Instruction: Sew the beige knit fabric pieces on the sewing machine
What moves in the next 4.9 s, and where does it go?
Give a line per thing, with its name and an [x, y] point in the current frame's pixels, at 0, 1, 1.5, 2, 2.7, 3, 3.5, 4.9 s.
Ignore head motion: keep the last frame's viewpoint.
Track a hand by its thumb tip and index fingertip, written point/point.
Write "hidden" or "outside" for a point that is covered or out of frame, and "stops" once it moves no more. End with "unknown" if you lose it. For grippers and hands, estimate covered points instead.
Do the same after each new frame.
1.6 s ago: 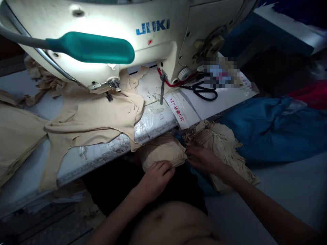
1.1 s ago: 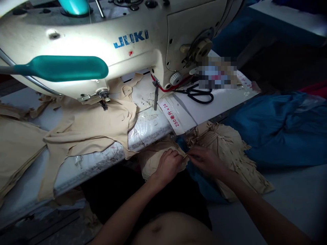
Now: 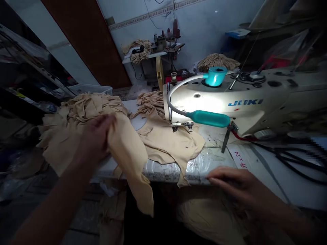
smaller beige knit fabric piece: [128, 153] [145, 145] [147, 143] [148, 143] [149, 143] [148, 144] [148, 143] [150, 140]
left hand: [109, 103]/[113, 110] [165, 142]/[167, 142] [166, 140]/[171, 139] [166, 140]/[170, 139] [169, 146]/[173, 140] [169, 149]/[173, 140] [171, 139]/[173, 132] [167, 133]/[171, 127]
right hand: [211, 180]/[207, 182] [165, 136]/[170, 137] [176, 132]/[176, 134] [174, 132]/[174, 134] [176, 139]/[174, 136] [174, 150]/[174, 141] [175, 150]/[173, 142] [177, 145]/[174, 136]

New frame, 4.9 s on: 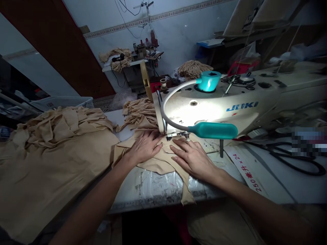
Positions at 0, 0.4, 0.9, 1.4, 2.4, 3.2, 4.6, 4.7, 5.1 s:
left hand: [161, 145]/[165, 137] [158, 147]/[163, 136] [161, 155]/[168, 145] [166, 156]/[171, 147] [165, 153]/[170, 145] [158, 148]/[169, 144] [155, 150]/[169, 144] [155, 150]/[169, 144] [158, 146]/[167, 141]
right hand: [174, 157]/[170, 147] [174, 158]/[169, 147] [174, 157]/[168, 147] [247, 162]/[236, 156] [185, 158]/[172, 148] [175, 155]/[171, 145] [176, 158]/[170, 149] [176, 158]/[169, 149] [176, 157]/[170, 146]

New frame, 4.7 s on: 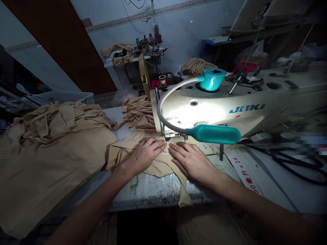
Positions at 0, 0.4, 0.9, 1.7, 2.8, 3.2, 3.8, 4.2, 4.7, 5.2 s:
large beige knit garment panel: [165, 157] [165, 155] [172, 168] [173, 168] [169, 180] [166, 177] [169, 176] [167, 178] [168, 179] [170, 176]
smaller beige knit fabric piece: [141, 155] [141, 154] [155, 165] [160, 170] [158, 184] [156, 183] [161, 180] [159, 184] [162, 191] [165, 187]
left hand: [152, 149]/[167, 144] [156, 145]/[165, 140] [168, 164]/[168, 158] [177, 173]/[174, 156] [146, 201]/[151, 188] [151, 192]/[149, 194] [151, 203]/[149, 203] [149, 210]/[138, 216] [157, 206]/[153, 217] [165, 219]/[160, 235]

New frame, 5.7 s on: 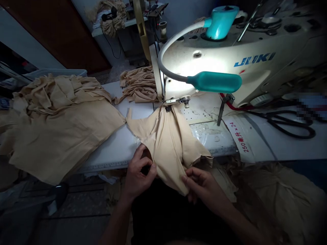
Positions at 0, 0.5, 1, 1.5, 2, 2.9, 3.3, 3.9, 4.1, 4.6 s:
large beige knit garment panel: [170, 141] [169, 140] [172, 140] [168, 137] [169, 137] [164, 136] [160, 132] stops
smaller beige knit fabric piece: [166, 151] [166, 150] [167, 147] [164, 144] [164, 143] [160, 142] [157, 136] [159, 134] [155, 135] [156, 135]
left hand: [153, 163]/[153, 169] [154, 155]/[153, 157] [176, 164]/[181, 156] [175, 164]/[180, 156] [169, 137]/[171, 124] [164, 137]/[171, 129] [161, 125]/[169, 118] [168, 148]/[171, 146] [169, 154]/[170, 147] [166, 153]/[171, 150]
right hand: [179, 178]/[183, 181] [182, 179]/[183, 188] [187, 182]/[189, 190] [185, 165]/[176, 153] [185, 162]/[175, 151] [174, 141]/[170, 129] [171, 130]/[168, 119] [175, 170]/[176, 171] [178, 148]/[175, 148] [179, 139]/[172, 137]

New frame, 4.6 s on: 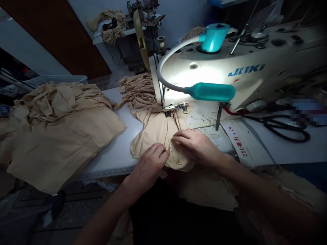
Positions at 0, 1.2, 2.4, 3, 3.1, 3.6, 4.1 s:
smaller beige knit fabric piece: [156, 141] [154, 140] [154, 140] [154, 136] [154, 135] [153, 131] [151, 127]
left hand: [166, 158]/[171, 155] [167, 147]/[168, 143] [166, 163]/[173, 159] [168, 148]/[171, 140] [167, 146]/[171, 137] [162, 134]/[168, 128] [161, 129]/[169, 127]
right hand: [179, 144]/[172, 142] [174, 141]/[170, 141] [184, 159]/[173, 154] [184, 157]/[172, 151] [184, 155]/[172, 148] [175, 142]/[168, 135] [175, 139]/[170, 135]

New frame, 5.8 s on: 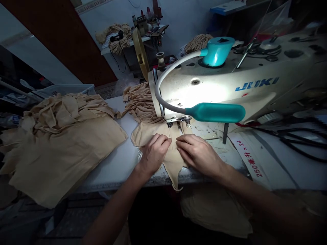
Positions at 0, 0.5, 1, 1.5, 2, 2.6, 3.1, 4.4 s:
large beige knit garment panel: [165, 143] [163, 144] [164, 143] [164, 143] [160, 138] [167, 138] [162, 150] [158, 147]
smaller beige knit fabric piece: [152, 138] [151, 140] [151, 139] [152, 137] [150, 133] [151, 133] [147, 142] [146, 142]
left hand: [168, 143]/[173, 141] [162, 150]/[174, 143] [163, 153]/[172, 143] [162, 143]/[170, 135] [159, 133]/[169, 126] [159, 131]/[156, 130] [167, 143]/[168, 129] [173, 150]/[172, 146]
right hand: [180, 147]/[174, 145] [178, 151]/[171, 144] [174, 156]/[170, 144] [172, 147]/[170, 135] [174, 141]/[171, 131] [188, 134]/[179, 125] [188, 134]/[179, 124] [178, 145]/[175, 144]

